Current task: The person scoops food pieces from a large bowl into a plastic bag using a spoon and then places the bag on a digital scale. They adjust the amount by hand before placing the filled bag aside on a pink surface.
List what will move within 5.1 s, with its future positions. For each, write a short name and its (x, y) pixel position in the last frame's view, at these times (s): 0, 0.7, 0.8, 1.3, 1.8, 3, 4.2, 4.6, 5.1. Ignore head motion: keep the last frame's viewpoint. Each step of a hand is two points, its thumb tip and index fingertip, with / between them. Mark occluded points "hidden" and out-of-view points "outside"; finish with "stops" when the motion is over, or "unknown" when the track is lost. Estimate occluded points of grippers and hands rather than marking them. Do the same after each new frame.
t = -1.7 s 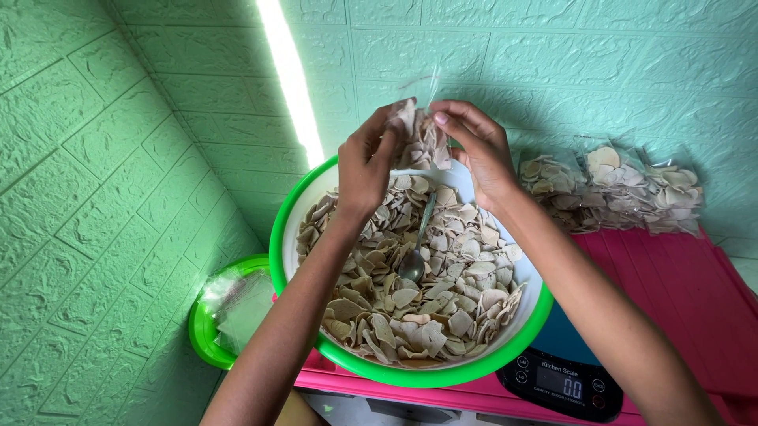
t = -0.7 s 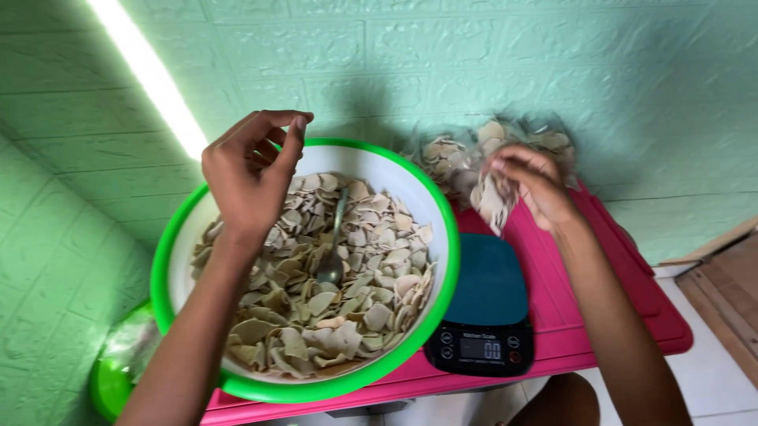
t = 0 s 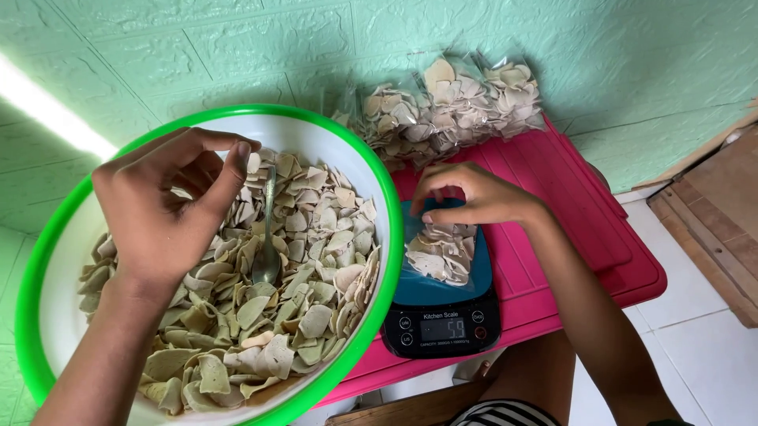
clear plastic bag of crackers: (442, 252) (438, 252) (438, 252) (438, 252) (438, 252) (456, 254) (159, 136) (160, 150) (163, 154)
metal spoon: (268, 234) (268, 234) (268, 234) (268, 234) (268, 234) (268, 234) (257, 241) (252, 231) (241, 240)
left hand: (240, 144)/(248, 150) (252, 154)/(257, 165) (252, 156)/(257, 167) (255, 162)/(259, 171) (259, 168)/(262, 172) (233, 150)/(242, 155) (144, 105)/(188, 116) (147, 111)/(184, 135) (159, 118)/(181, 143)
right hand: (422, 219)/(413, 217) (422, 180)/(416, 186) (421, 181)/(415, 188) (420, 189)/(418, 194) (418, 192)/(416, 197) (452, 219)/(445, 229) (289, 218)/(266, 215) (284, 212)/(277, 210) (264, 217)/(250, 223)

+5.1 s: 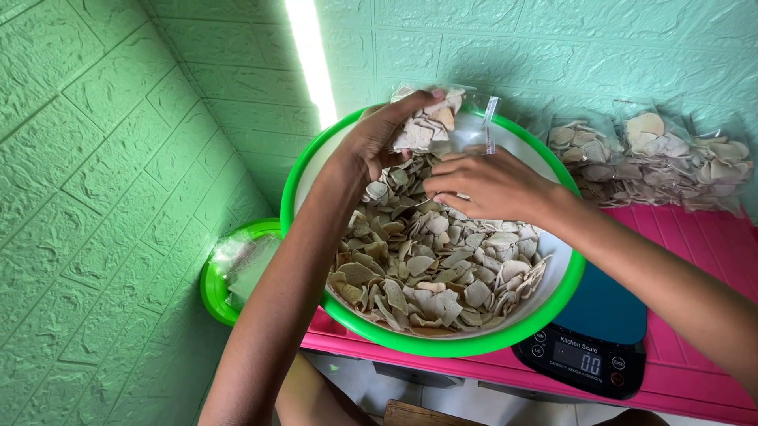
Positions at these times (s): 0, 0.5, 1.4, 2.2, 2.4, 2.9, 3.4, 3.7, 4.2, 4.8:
clear plastic bag of crackers: (429, 118) (431, 118) (432, 120) (420, 111) (419, 110) (429, 137) (426, 138) (426, 134) (425, 117) (405, 88)
metal spoon: (427, 206) (417, 210) (436, 206) (436, 192) (443, 182) (526, 161) (515, 142) (514, 131) (487, 114) (465, 171)
left hand: (442, 92)/(423, 116) (449, 90)/(439, 113) (453, 96)/(441, 114) (429, 87)/(424, 108) (422, 88)/(419, 110) (434, 112)/(430, 129) (438, 113)/(432, 127) (439, 105)/(436, 122) (429, 88)/(439, 109) (377, 60)/(395, 78)
right hand: (445, 195)/(430, 196) (439, 201)/(427, 201) (434, 214)/(427, 214) (449, 184)/(452, 183) (454, 183)/(463, 182) (548, 148)/(551, 157) (532, 132)/(537, 141) (533, 122)/(539, 131) (512, 104)/(554, 123) (490, 159)/(486, 172)

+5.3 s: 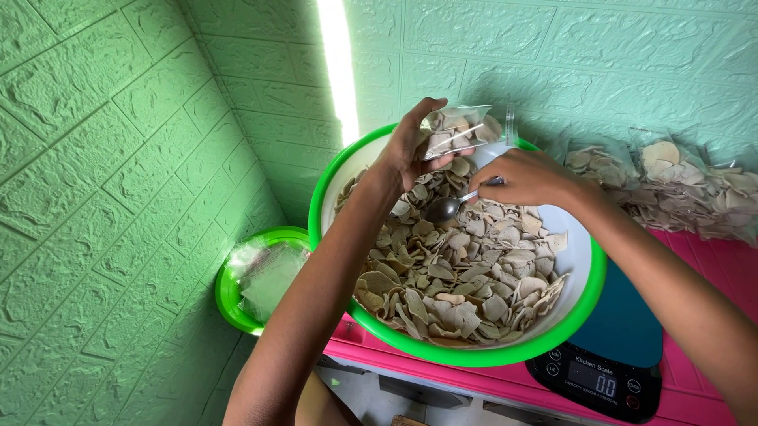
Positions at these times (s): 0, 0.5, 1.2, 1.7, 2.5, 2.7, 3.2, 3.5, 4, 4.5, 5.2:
clear plastic bag of crackers: (459, 130) (460, 127) (503, 119) (697, 243) (613, 318) (617, 318) (617, 318) (616, 318) (654, 239) outside (725, 163)
metal spoon: (457, 201) (456, 211) stops
left hand: (448, 98)/(452, 124) (449, 97)/(456, 122) (496, 115)/(493, 78) (496, 170)/(517, 157) (500, 163)/(512, 170) (499, 162)/(511, 169) (499, 168)/(510, 174) (500, 167)/(511, 175) (501, 171)/(513, 175) (501, 173)/(511, 177) (495, 173)/(505, 177)
right hand: (481, 192)/(473, 199) (474, 200)/(485, 210) (545, 101)/(524, 111) (716, 201)/(704, 204) (605, 280)/(597, 272) (627, 253)/(613, 246) (634, 273)/(604, 261) (626, 283)/(594, 282) (703, 253)/(680, 250) outside outside/(754, 131)

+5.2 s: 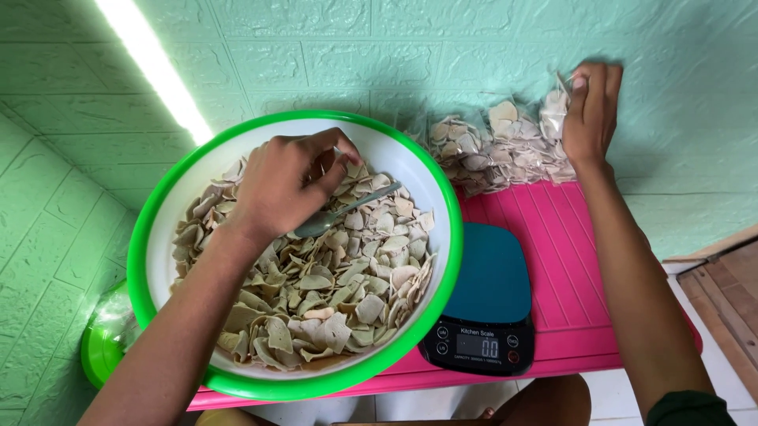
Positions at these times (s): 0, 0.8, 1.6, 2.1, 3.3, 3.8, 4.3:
clear plastic bag: hidden hidden hidden hidden (86, 314) (15, 278) (123, 251)
left hand: (343, 162)/(357, 164) (340, 150)/(352, 155) outside (142, 330)/(140, 329) (102, 311)/(121, 313) (24, 309)/(12, 304) (111, 251)/(87, 261)
right hand: (584, 83)/(575, 79) (685, 84)/(680, 72) (402, 304)/(410, 310) (101, 348)/(92, 343) (114, 300)/(122, 261) (15, 313)/(46, 308) (173, 401)/(164, 261)

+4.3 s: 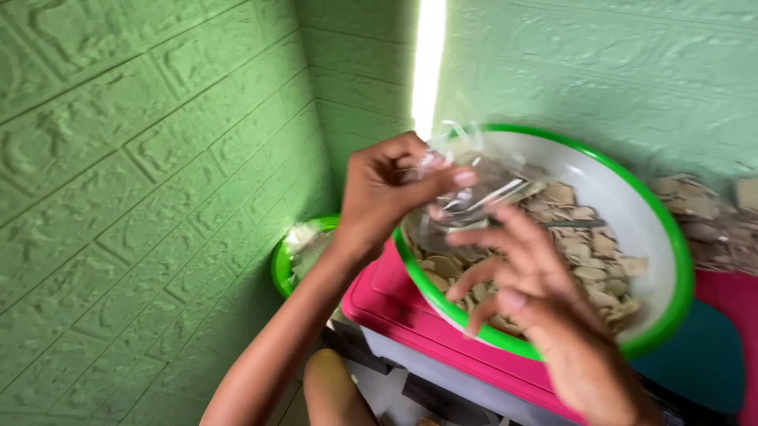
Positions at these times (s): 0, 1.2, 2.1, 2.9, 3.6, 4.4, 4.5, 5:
metal spoon: (566, 224) (566, 224) (566, 224) (566, 224) (566, 224) (531, 231) (532, 232) (583, 240)
clear plastic bag: (468, 183) (619, 182) (697, 64) (668, 93) (600, 116) (552, 97) stops
left hand: (464, 181)/(440, 183) (602, 163)/(587, 180) (679, 141)/(669, 174) (632, 84)/(702, 36) (602, 76)/(594, 115) (514, 43)/(514, 62) (510, 42)/(511, 61) (500, 42)/(506, 67)
right hand: (502, 289)/(484, 201) (646, 211)/(608, 179) (750, 144)/(694, 75) (744, 152)/(676, 79) (699, 151)/(616, 114) (556, 242)/(554, 232) (562, 242)/(559, 234) (607, 237)/(588, 237)

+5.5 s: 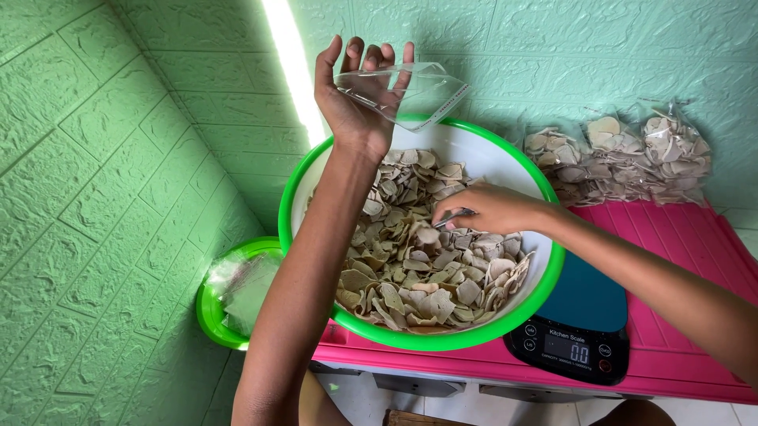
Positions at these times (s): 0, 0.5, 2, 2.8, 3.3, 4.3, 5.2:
metal spoon: (443, 220) (437, 224) (428, 118) (453, 194) (442, 228) (434, 233) (431, 149)
clear plastic bag: (400, 92) (390, 93) (385, 113) (366, 100) (375, 107) (398, 130) (374, 118)
left hand: (339, 39)/(355, 62) (332, 48)/(344, 63) (350, 68)/(355, 76) (317, 68)/(325, 66) (330, 76)/(335, 75) (360, 79)/(368, 82) (331, 82)/(341, 81)
right hand: (449, 227)/(437, 225) (447, 229)/(432, 227) (469, 117)/(439, 113) (481, 179)/(468, 183) (450, 228)/(445, 230) (440, 238)/(432, 237) (481, 143)/(458, 140)

